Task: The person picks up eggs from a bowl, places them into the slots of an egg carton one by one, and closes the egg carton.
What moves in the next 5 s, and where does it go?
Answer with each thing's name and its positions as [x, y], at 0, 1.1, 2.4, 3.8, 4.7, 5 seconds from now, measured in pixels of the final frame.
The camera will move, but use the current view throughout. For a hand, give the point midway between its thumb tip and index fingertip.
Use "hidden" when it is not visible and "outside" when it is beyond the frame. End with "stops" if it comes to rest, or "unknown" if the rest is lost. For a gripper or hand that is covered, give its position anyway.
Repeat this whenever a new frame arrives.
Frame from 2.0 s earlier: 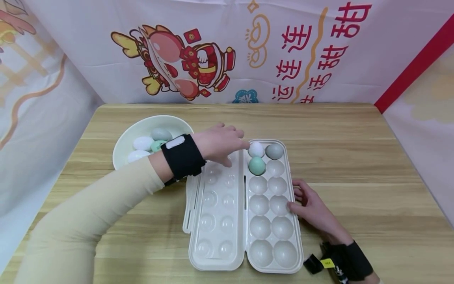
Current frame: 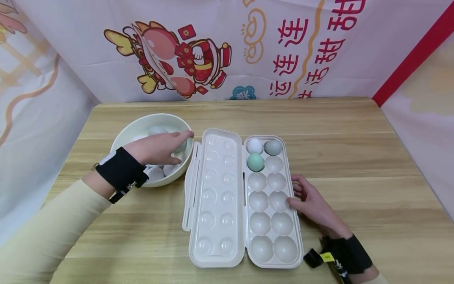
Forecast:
white egg: [171, 168] [177, 164] [177, 155] [205, 134] [211, 140] [211, 141]
left hand: [185, 150] [175, 167] [177, 155] [206, 136] [212, 142] [213, 144]

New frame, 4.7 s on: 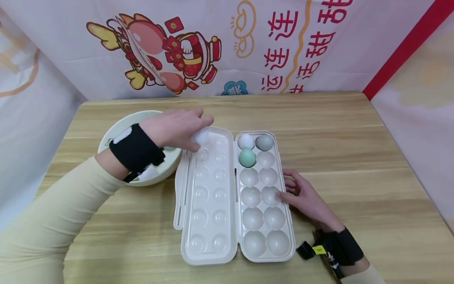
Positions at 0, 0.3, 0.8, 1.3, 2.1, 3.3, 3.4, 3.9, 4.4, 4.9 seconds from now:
white egg: [201, 136] [201, 138] [203, 138] [205, 140] [235, 143] [262, 161] stops
left hand: [202, 139] [203, 141] [205, 142] [206, 143] [235, 146] [264, 159] stops
right hand: [272, 182] [275, 180] [271, 192] [275, 184] [272, 192] stops

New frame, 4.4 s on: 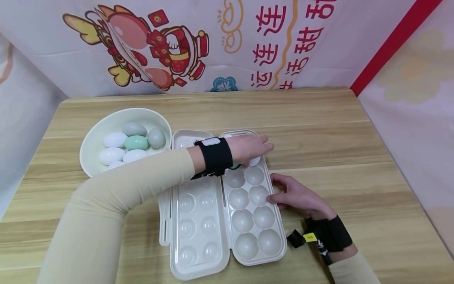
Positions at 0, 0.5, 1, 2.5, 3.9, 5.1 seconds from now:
left hand: [255, 157] [255, 160] [224, 141] [142, 129] [136, 133] [139, 132]

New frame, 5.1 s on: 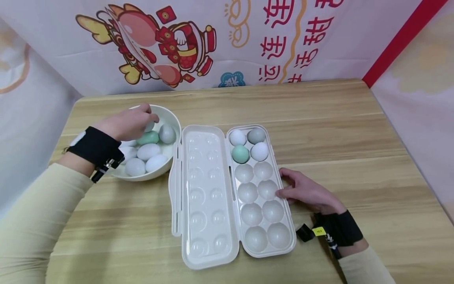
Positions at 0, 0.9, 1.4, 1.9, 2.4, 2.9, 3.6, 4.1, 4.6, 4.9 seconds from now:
grey egg: [148, 125] [157, 120] [170, 119] [187, 122] [203, 126] [211, 127] [232, 136] [247, 155] [248, 167] [247, 173]
left hand: [149, 128] [156, 122] [169, 120] [187, 124] [202, 129] [211, 129] [232, 138] [244, 154] [247, 162] [249, 169]

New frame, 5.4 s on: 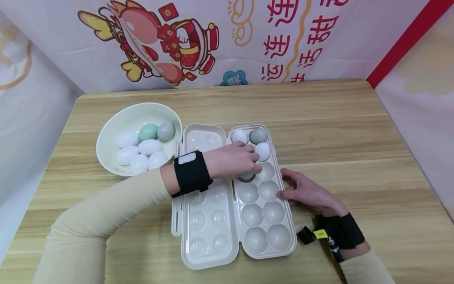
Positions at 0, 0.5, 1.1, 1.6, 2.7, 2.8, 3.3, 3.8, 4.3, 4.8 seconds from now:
left hand: [247, 172] [248, 173] [249, 172] [243, 170] [189, 125] [184, 123] [170, 125] [167, 125] [168, 127] [168, 132]

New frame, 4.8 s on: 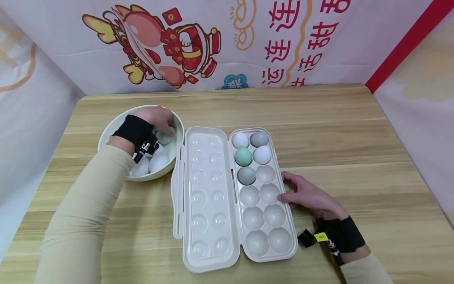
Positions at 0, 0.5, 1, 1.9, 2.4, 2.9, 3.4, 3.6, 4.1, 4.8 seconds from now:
grey egg: [165, 136] [168, 135] [170, 133] [173, 133] [182, 135] [204, 138] [235, 148] [244, 150] [259, 160] [277, 174]
left hand: [170, 134] [167, 137] [167, 136] [171, 135] [183, 138] [203, 139] [234, 148] [242, 150] [262, 158] [275, 171]

